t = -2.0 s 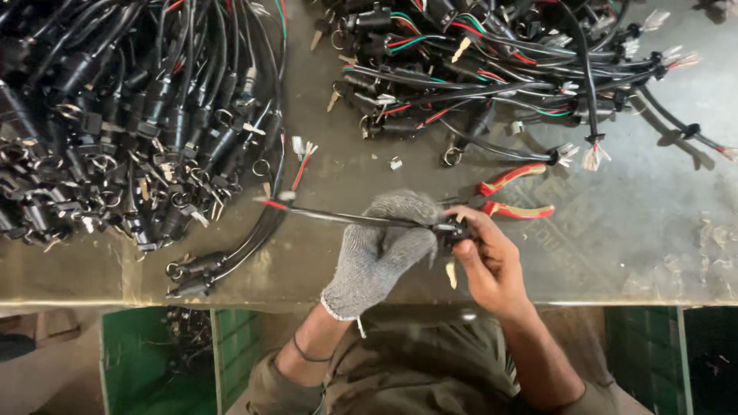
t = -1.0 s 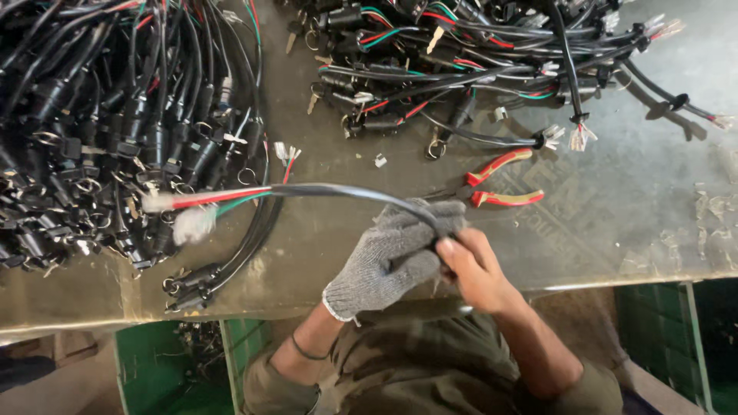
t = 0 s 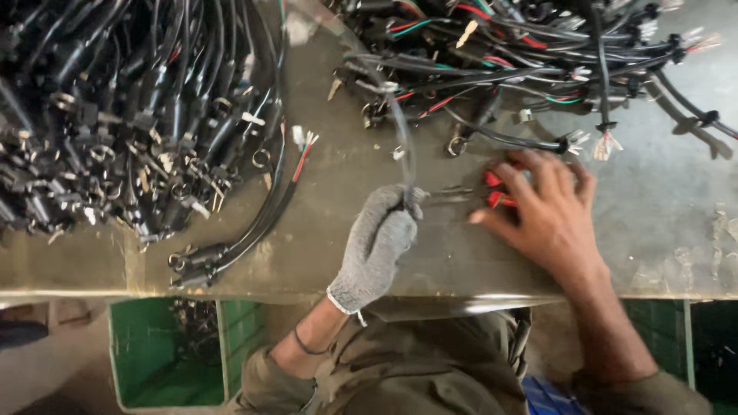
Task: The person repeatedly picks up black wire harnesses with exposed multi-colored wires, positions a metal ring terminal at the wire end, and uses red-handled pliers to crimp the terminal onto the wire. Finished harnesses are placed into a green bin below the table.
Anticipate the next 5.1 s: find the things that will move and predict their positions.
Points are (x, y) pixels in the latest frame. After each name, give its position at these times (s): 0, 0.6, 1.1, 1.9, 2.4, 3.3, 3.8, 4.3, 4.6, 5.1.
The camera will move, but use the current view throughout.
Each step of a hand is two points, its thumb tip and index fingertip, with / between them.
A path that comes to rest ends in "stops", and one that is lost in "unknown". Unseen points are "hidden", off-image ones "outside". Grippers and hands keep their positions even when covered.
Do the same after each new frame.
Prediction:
red-handled pliers: (490, 190) (475, 245) (468, 241) (460, 254) (468, 241) (494, 190) stops
black key-switch wire harness: (406, 161) (496, 195) (474, 187) (489, 190) (499, 185) (147, 155) stops
black key-switch wire harness: hidden hidden hidden hidden hidden hidden (386, 303) (396, 215) (460, 250) (424, 161)
left hand: (405, 220)/(417, 197) (437, 246)/(449, 219) (453, 267)/(433, 206) (437, 257)/(437, 205) (445, 264)/(441, 208) (419, 161)/(396, 161) (424, 226)/(434, 199) (386, 237)/(394, 219) (489, 297)/(498, 290) (412, 194)/(423, 194)
right hand: (473, 223)/(501, 174) (458, 235)/(471, 217) (461, 250)/(467, 227) (445, 259)/(462, 240) (461, 230)/(469, 214) (496, 185)/(489, 163) (417, 322)/(407, 308) (431, 246)/(433, 228) (634, 262)/(585, 267) (542, 175)/(536, 142)

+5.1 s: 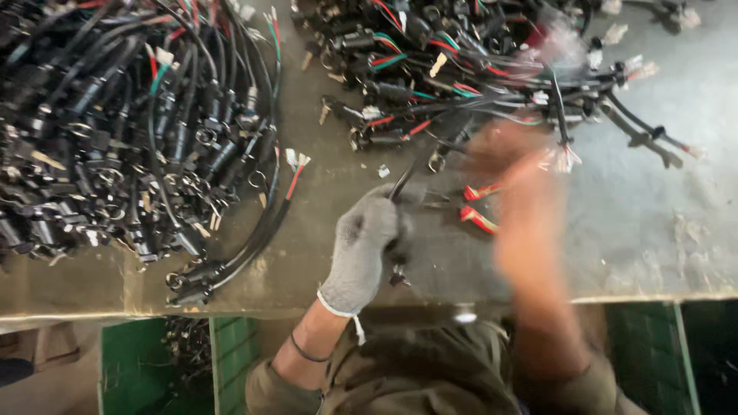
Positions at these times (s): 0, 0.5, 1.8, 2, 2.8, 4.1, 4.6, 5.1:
red-handled pliers: (470, 204) (470, 204) (470, 204) (470, 204) (498, 201) (442, 258) (432, 259) (434, 253)
black key-switch wire harness: (406, 179) (373, 252) (386, 257) (391, 217) (467, 189) (454, 202) (451, 196) (464, 207)
left hand: (396, 209)/(407, 209) (418, 253)/(409, 228) (428, 295)/(433, 280) (422, 261)/(427, 257) (418, 246)/(434, 231) (410, 270)/(402, 220) (403, 264)/(402, 209) (416, 278)/(409, 218)
right hand: (509, 187)/(502, 158) (431, 253)/(430, 221) (429, 281)/(412, 269) (424, 270)/(408, 269) (481, 219)/(485, 206) (432, 261)/(448, 246) (424, 269)/(433, 248) (424, 259)/(429, 237)

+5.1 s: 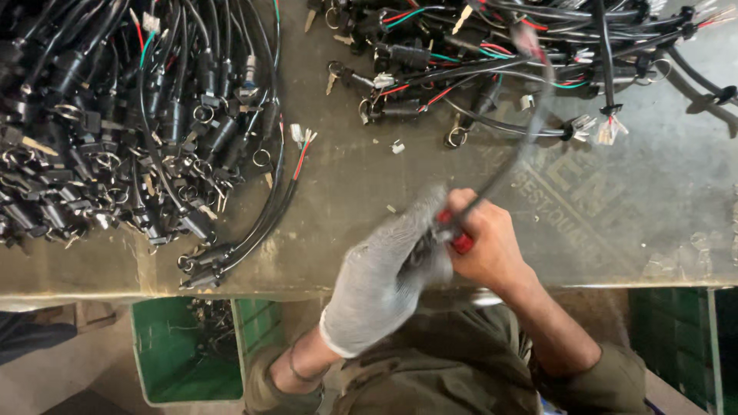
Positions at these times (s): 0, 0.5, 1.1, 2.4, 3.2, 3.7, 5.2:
red-handled pliers: (454, 233) (492, 176) stops
black key-switch wire harness: hidden hidden (494, 73) (489, 238) (413, 189) (391, 223) (372, 237)
black key-switch wire harness: hidden hidden (490, 138) (488, 117) stops
left hand: (435, 262)/(428, 197) (287, 140)/(224, 85) (401, 177)/(399, 136) (468, 280)/(487, 262) (429, 205)/(426, 183) (457, 244)/(450, 221) (442, 267)/(448, 253)
right hand: (442, 237)/(448, 213) (460, 87)/(460, 61) (532, 108)/(551, 93) (529, 245)/(495, 243) (455, 222)/(476, 192) (469, 236)/(462, 207) (447, 264)/(427, 258)

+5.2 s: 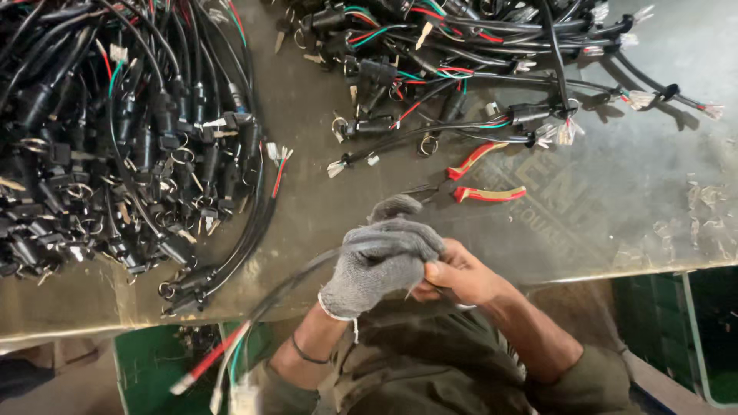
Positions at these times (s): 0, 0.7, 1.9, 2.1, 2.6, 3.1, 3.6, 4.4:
red-handled pliers: (464, 183) (476, 183) (446, 241) (449, 242) (443, 238) (448, 199) (465, 187) (465, 187)
black key-switch wire harness: (352, 249) (384, 161) (430, 187) (438, 184) (440, 186) (326, 208) hidden hidden
black key-switch wire harness: (455, 127) (455, 127) (455, 127) (455, 127) (455, 127) (455, 127) (579, 42) (448, 255)
left hand: (421, 274)/(426, 260) (392, 230)/(401, 211) (426, 260)/(400, 207) (412, 257)/(400, 210) (421, 266)/(405, 210) (329, 224)/(303, 189) (416, 218)/(402, 171) (404, 269)/(394, 201)
right hand: (428, 270)/(409, 266) (465, 201)/(488, 165) (441, 247)/(450, 230) (440, 244)/(457, 233) (436, 246)/(444, 227) (438, 218)/(452, 174) (543, 79)/(533, 106) (441, 283)/(460, 288)

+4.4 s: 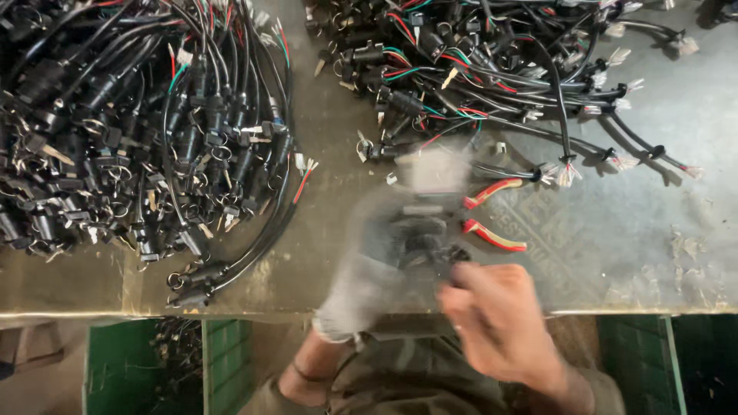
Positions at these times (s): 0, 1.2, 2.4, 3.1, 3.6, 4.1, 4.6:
red-handled pliers: (473, 214) (473, 214) (473, 214) (473, 214) (473, 214) (472, 218) (474, 255)
black key-switch wire harness: (455, 274) (410, 206) (386, 250) (406, 225) (398, 223) (412, 189) (467, 221)
left hand: (418, 280)/(414, 218) (412, 233)/(424, 218) (437, 266)/(428, 242) (440, 282)/(451, 252) (438, 276)/(445, 262) (405, 240)/(417, 226) (426, 270)/(433, 240)
right hand: (447, 301)/(463, 309) (427, 249)/(458, 195) (452, 273)/(446, 238) (447, 277)/(432, 275) (441, 273)/(427, 254) (452, 254)/(476, 203) (457, 262)/(463, 238)

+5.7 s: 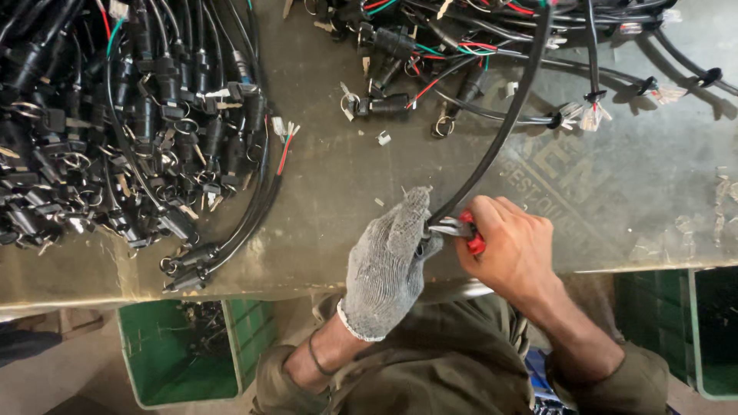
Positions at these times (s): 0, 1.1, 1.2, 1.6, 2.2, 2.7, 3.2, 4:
red-handled pliers: (465, 231) (444, 167) stops
black key-switch wire harness: (404, 103) (404, 103) (404, 103) (426, 80) (477, 93) (493, 206) (458, 194) (399, 180)
left hand: (428, 243)/(418, 194) (248, 161)/(191, 116) (344, 169)/(311, 109) (423, 99)/(414, 96) (419, 186)/(433, 180) (415, 202)/(431, 173) (459, 233)/(475, 204) (431, 199)/(430, 175)
right hand: (462, 231)/(473, 217) (451, 121)/(480, 80) (453, 112)/(474, 75) (470, 100)/(484, 72) (499, 86)/(471, 111) (471, 233)/(444, 220) (521, 190)/(516, 160) (442, 205)/(465, 160)

